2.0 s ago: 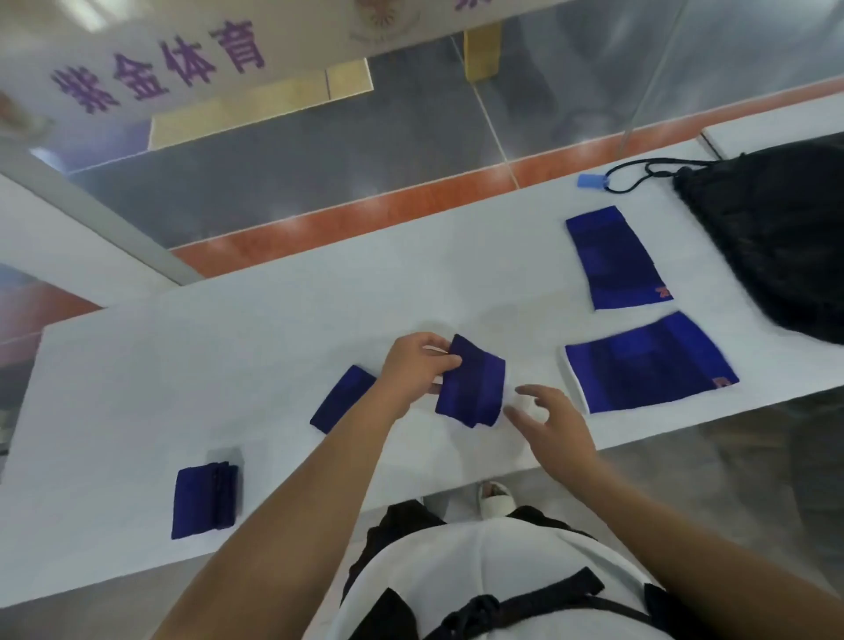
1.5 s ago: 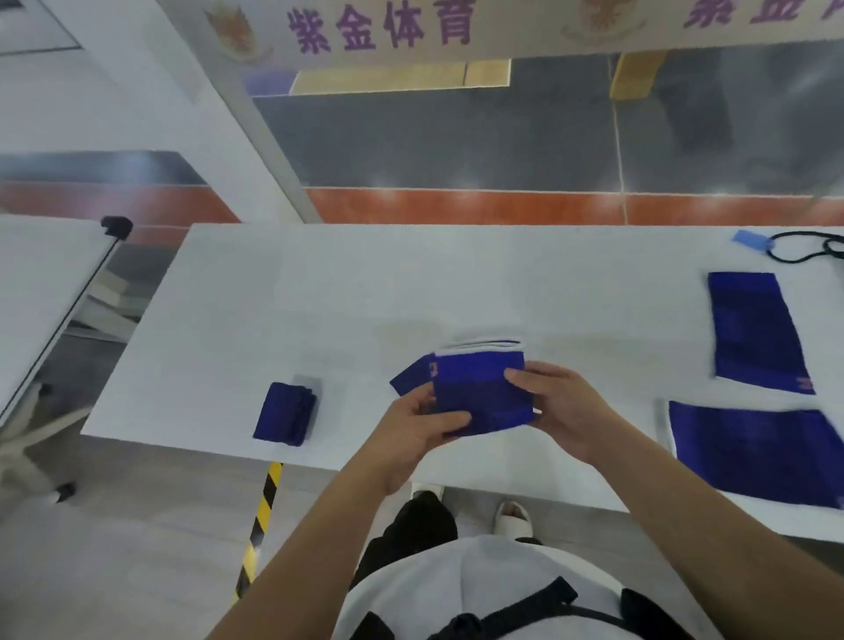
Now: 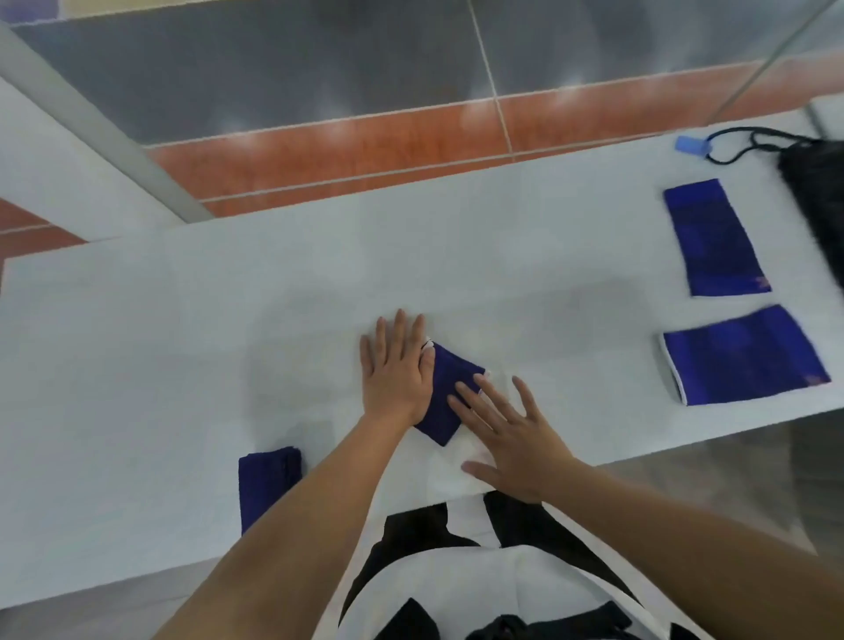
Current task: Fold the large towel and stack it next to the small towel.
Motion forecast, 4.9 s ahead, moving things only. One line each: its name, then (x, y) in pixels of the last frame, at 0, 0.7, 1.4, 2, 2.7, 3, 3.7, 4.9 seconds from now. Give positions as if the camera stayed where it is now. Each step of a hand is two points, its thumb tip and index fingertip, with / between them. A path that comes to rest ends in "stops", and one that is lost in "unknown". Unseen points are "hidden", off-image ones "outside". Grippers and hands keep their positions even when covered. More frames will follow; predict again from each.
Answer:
purple towel with white edge: (742, 356) (751, 350) (620, 368) (607, 361) (618, 356) (657, 379) (643, 372) (645, 377)
left hand: (426, 346)/(415, 314) (595, 417)/(598, 359) (614, 375)/(604, 331) (583, 345)/(604, 300) (595, 339)/(586, 326) (651, 367)/(649, 359) (695, 400)/(667, 364) (639, 356)/(630, 340)
right hand: (468, 464)/(459, 402) (719, 383)/(747, 360) (635, 410)/(622, 366) (612, 406)/(618, 358) (612, 405)/(604, 355) (669, 417)/(676, 369) (710, 428)/(701, 368) (698, 440)/(674, 382)

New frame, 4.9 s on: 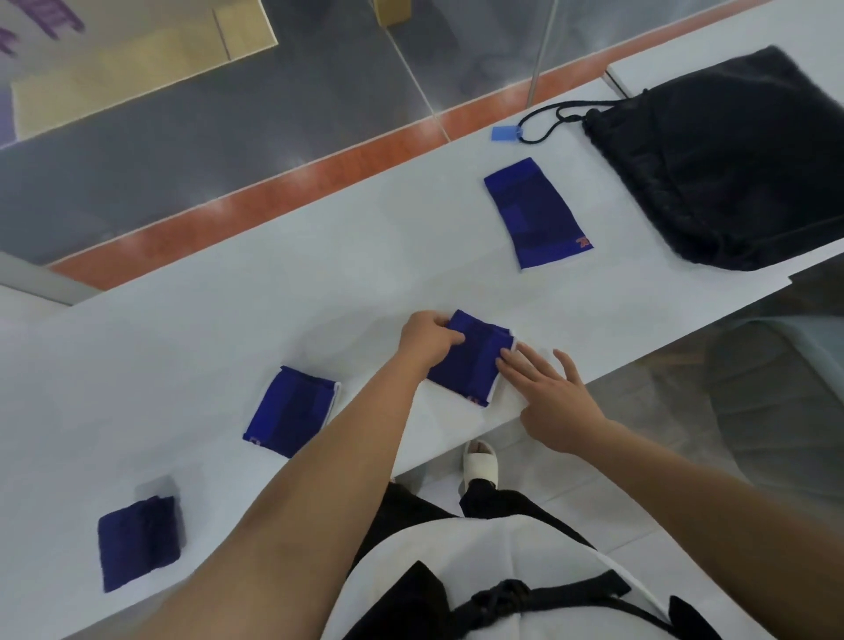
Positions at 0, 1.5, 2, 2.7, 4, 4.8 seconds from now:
purple towel with white edge: (471, 356) (290, 415) (296, 412) (279, 413) stops
purple towel with red logo: (535, 215) (535, 215) (535, 215) (535, 215) (453, 366) (438, 353)
left hand: (461, 339)/(457, 326) (246, 400)/(251, 379) (281, 412)/(271, 368) (373, 368)/(375, 330) (420, 329)/(406, 281) (402, 326)/(392, 322)
right hand: (528, 404)/(497, 355) (310, 391)/(324, 386) (311, 449)/(315, 416) (506, 262)/(534, 239) (478, 427)/(466, 383) (463, 390)/(450, 354)

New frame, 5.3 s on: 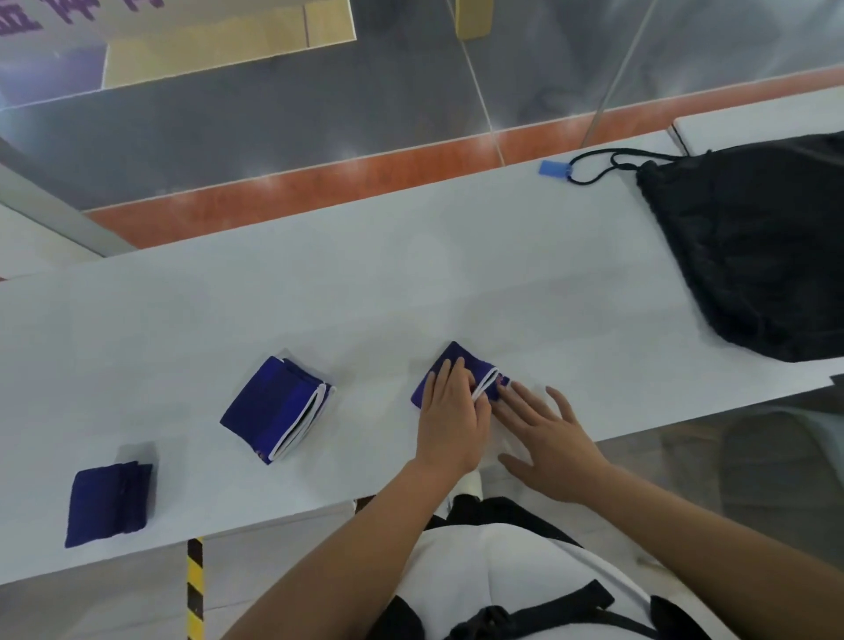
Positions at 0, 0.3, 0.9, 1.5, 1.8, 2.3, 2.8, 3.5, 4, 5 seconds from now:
purple towel with red logo: (459, 373) (465, 378) (474, 384) (436, 356) (371, 423) (313, 394) (337, 397) (336, 382) stops
small folded purple towels: (108, 501) (108, 501) (108, 501) (108, 501) (108, 501) (108, 501) (108, 501) (126, 490) (146, 480) (281, 413)
left hand: (479, 392)/(470, 380) (470, 392)/(473, 379) (476, 386)/(467, 341) (400, 376)/(404, 358) (296, 443)/(303, 426) (211, 434)/(202, 428) (240, 429)/(218, 431) (104, 508)/(108, 498) (134, 496)/(119, 484) (253, 413)/(263, 393)
right hand: (501, 453)/(494, 398) (521, 425)/(512, 401) (518, 446)/(500, 403) (450, 377)/(454, 356) (352, 405)/(342, 393) (258, 382)/(259, 376) (283, 377)/(279, 374) (228, 441)/(222, 414) (251, 465)/(244, 429) (259, 419)/(276, 404)

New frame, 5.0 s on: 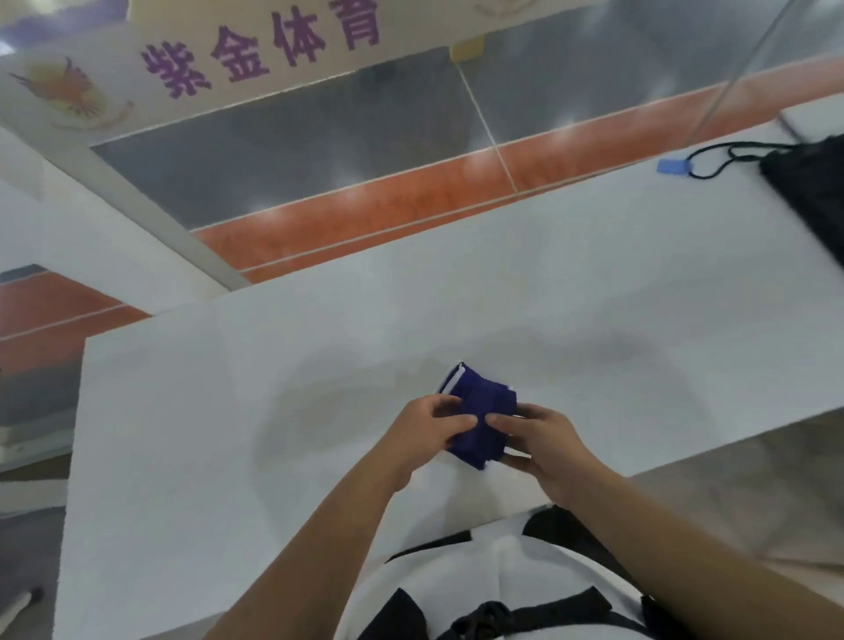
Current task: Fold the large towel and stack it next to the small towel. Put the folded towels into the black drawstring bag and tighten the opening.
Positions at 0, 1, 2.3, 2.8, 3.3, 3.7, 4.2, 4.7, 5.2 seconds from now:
purple towel with red logo: (464, 387) (513, 449) (816, 400) outside outside outside outside (828, 314) (822, 305)
small folded purple towels: (483, 420) (539, 432) outside outside outside outside outside outside outside
black drawstring bag: (812, 185) (812, 185) (812, 185) outside outside outside outside outside outside
left hand: (474, 419)/(462, 401) (541, 433)/(519, 388) outside outside outside/(840, 212) outside outside outside outside
right hand: (486, 423)/(490, 409) (548, 431)/(578, 434) outside outside outside outside outside outside outside

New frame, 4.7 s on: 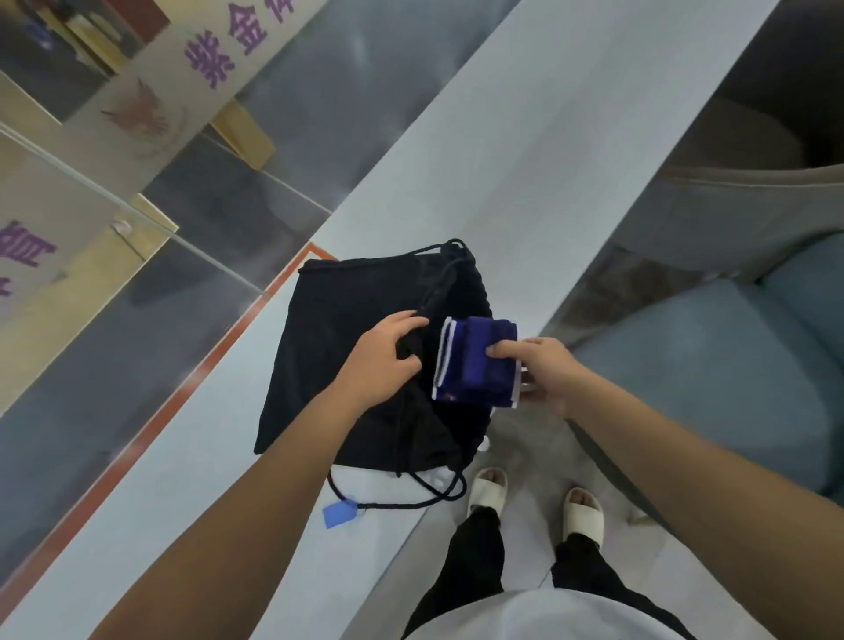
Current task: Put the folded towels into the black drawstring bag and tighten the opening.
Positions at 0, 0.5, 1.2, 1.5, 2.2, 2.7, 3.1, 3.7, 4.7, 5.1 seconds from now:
purple towel with red logo: (455, 364) (430, 359) hidden hidden hidden hidden hidden hidden hidden hidden
small folded purple towels: (484, 358) (457, 354) hidden hidden hidden hidden hidden hidden hidden hidden
black drawstring bag: (367, 359) (351, 356) (362, 363) (370, 361) (401, 337) (285, 359) (222, 467) (292, 464) (224, 495) (121, 458)
left hand: (411, 358)/(427, 319) (381, 352)/(397, 301) (441, 356)/(421, 298) (515, 443)/(450, 380) (385, 485)/(383, 470) outside outside (32, 592)/(22, 580) outside outside
right hand: (485, 356)/(494, 356) (453, 350)/(469, 348) (481, 308)/(489, 296) (504, 316)/(446, 289) (550, 355)/(531, 343) (330, 66)/(311, 56) (174, 180)/(187, 189) (362, 286)/(347, 281) (160, 186)/(176, 209) (158, 60)/(169, 56)

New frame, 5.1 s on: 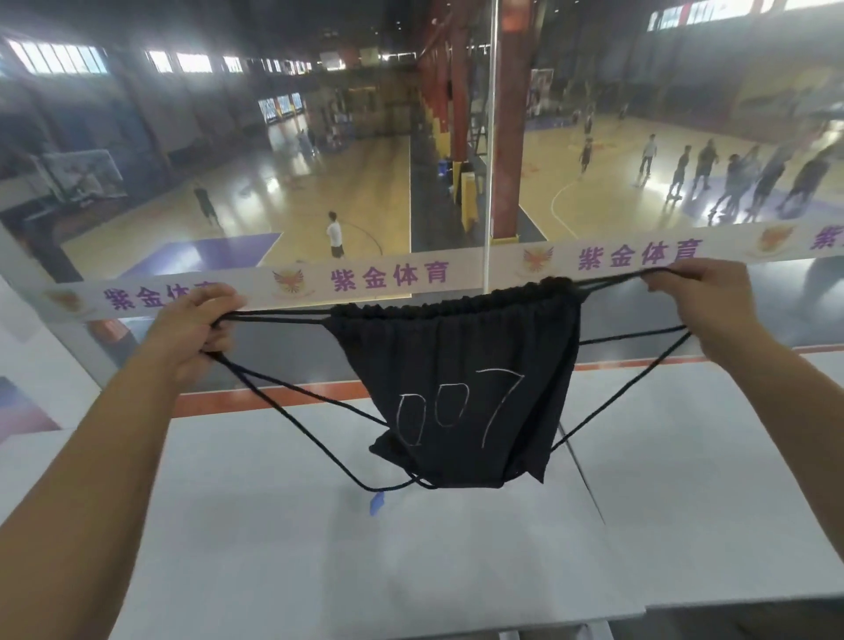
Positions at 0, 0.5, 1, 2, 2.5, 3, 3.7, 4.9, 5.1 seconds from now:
black drawstring bag: (459, 389) (475, 459) (475, 479) (465, 451) (470, 428) (484, 477) (455, 488) hidden hidden
left hand: (243, 302)/(228, 298) (328, 456)/(329, 450) (386, 475)/(381, 515) (388, 402)/(397, 386) (353, 317)/(349, 337) (270, 336)/(257, 348) (417, 489)/(400, 425) unknown
right hand: (642, 274)/(647, 275) (609, 487)/(618, 486) (571, 481)/(586, 502) (581, 371)/(576, 377) (572, 291)/(593, 324) (654, 317)/(687, 352) (481, 492)/(492, 459) unknown

